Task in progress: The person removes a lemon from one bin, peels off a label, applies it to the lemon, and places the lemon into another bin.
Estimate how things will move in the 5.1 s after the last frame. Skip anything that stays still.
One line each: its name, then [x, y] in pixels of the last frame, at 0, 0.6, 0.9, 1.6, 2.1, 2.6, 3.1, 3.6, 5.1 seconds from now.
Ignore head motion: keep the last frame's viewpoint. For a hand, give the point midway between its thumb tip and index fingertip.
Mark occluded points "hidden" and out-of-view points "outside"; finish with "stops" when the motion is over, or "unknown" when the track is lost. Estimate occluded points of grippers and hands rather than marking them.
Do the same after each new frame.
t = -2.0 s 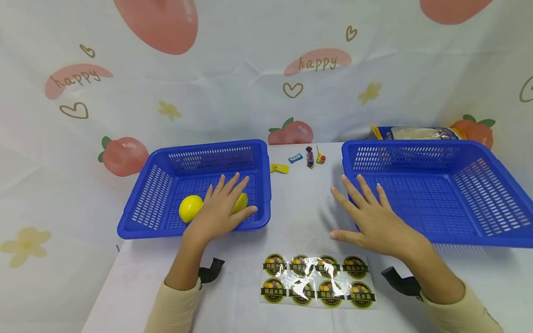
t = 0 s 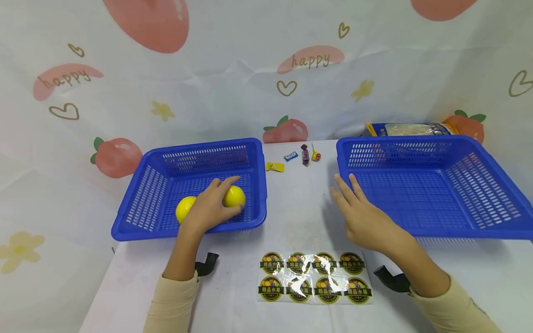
yellow lemon: [233, 198] [233, 183] [236, 184] [261, 190] [294, 197] [310, 223] stops
left hand: [237, 194] [230, 183] [239, 180] [261, 190] [294, 197] [312, 223] [309, 218] [306, 218] [301, 225]
right hand: [342, 203] [337, 204] [336, 204] [335, 205] [336, 205] [333, 208] stops

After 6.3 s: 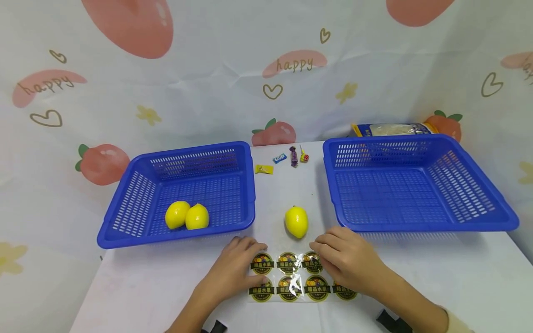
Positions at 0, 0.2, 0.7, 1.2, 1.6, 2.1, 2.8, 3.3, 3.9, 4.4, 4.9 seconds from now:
round black and gold sticker: [262, 264] [262, 264] [262, 264] [262, 264] [265, 266] [269, 271] [286, 259] [294, 243] [296, 227] [297, 217] [299, 218]
left hand: [264, 265] [264, 265] [261, 267] [262, 269] [262, 269] [266, 268] [282, 258] [290, 242] [291, 223] [289, 207] [291, 207]
right hand: [312, 252] [306, 263] [312, 278] [312, 276] [312, 277] [313, 277] [315, 276] [310, 260] [301, 227] [296, 222] [295, 221]

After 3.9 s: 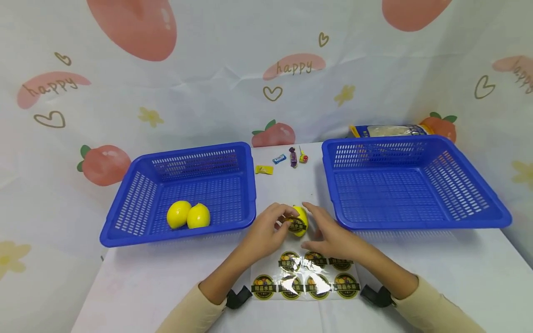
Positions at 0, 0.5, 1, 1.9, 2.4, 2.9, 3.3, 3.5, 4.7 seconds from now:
left hand: [291, 221] [289, 206] [291, 206] [294, 209] [294, 210] [294, 210] [292, 212] [292, 212] [292, 218]
right hand: [301, 225] [296, 221] [296, 220] [298, 213] stops

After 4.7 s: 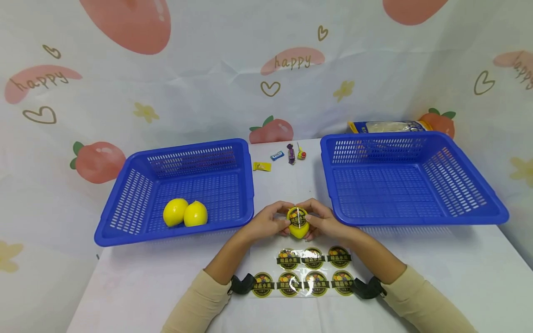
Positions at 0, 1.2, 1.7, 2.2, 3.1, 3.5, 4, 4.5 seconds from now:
yellow lemon: [298, 224] [298, 225] [299, 224] [298, 224] [296, 238] [309, 218] [334, 170] [347, 160]
round black and gold sticker: [298, 217] [298, 220] [300, 220] [299, 220] [296, 233] [310, 213] [335, 164] [348, 153]
left hand: [290, 216] [289, 215] [289, 213] [262, 193] stops
right hand: [299, 213] [296, 212] [293, 221] [294, 222] [290, 237] [304, 218] [332, 167] [346, 157]

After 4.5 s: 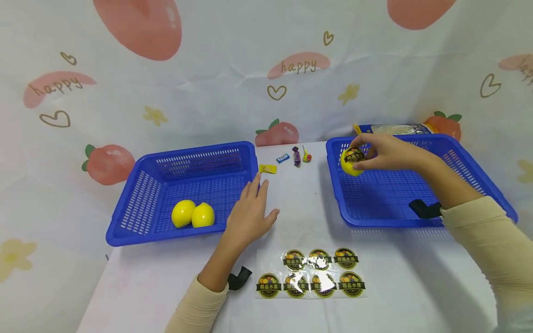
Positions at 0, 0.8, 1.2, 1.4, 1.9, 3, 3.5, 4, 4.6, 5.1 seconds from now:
yellow lemon: [353, 162] [347, 169] stops
yellow lemon: [202, 216] [202, 216] [202, 216] [202, 216] [202, 216] [202, 216] [203, 216] [204, 215] [206, 213] [216, 211]
round black and gold sticker: [354, 155] [345, 164] stops
left hand: [269, 197] [271, 197] [270, 197] [270, 197] [271, 198] [271, 199] [239, 196] [205, 214] [211, 212] [219, 205]
right hand: [352, 160] [343, 167] [342, 170] [342, 171] [342, 171] [335, 200] [331, 213] stops

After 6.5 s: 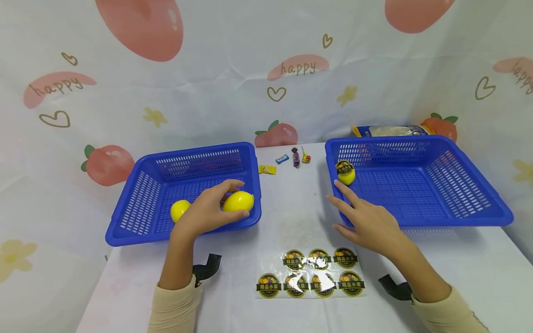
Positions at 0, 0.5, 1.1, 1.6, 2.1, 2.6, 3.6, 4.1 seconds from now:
yellow lemon: [238, 203] [244, 195] [289, 215] [296, 219] [294, 223] [294, 221] [292, 218] [301, 222]
left hand: [243, 201] [247, 191] [292, 203] [300, 213] [299, 221] [296, 219] [293, 218] [302, 224]

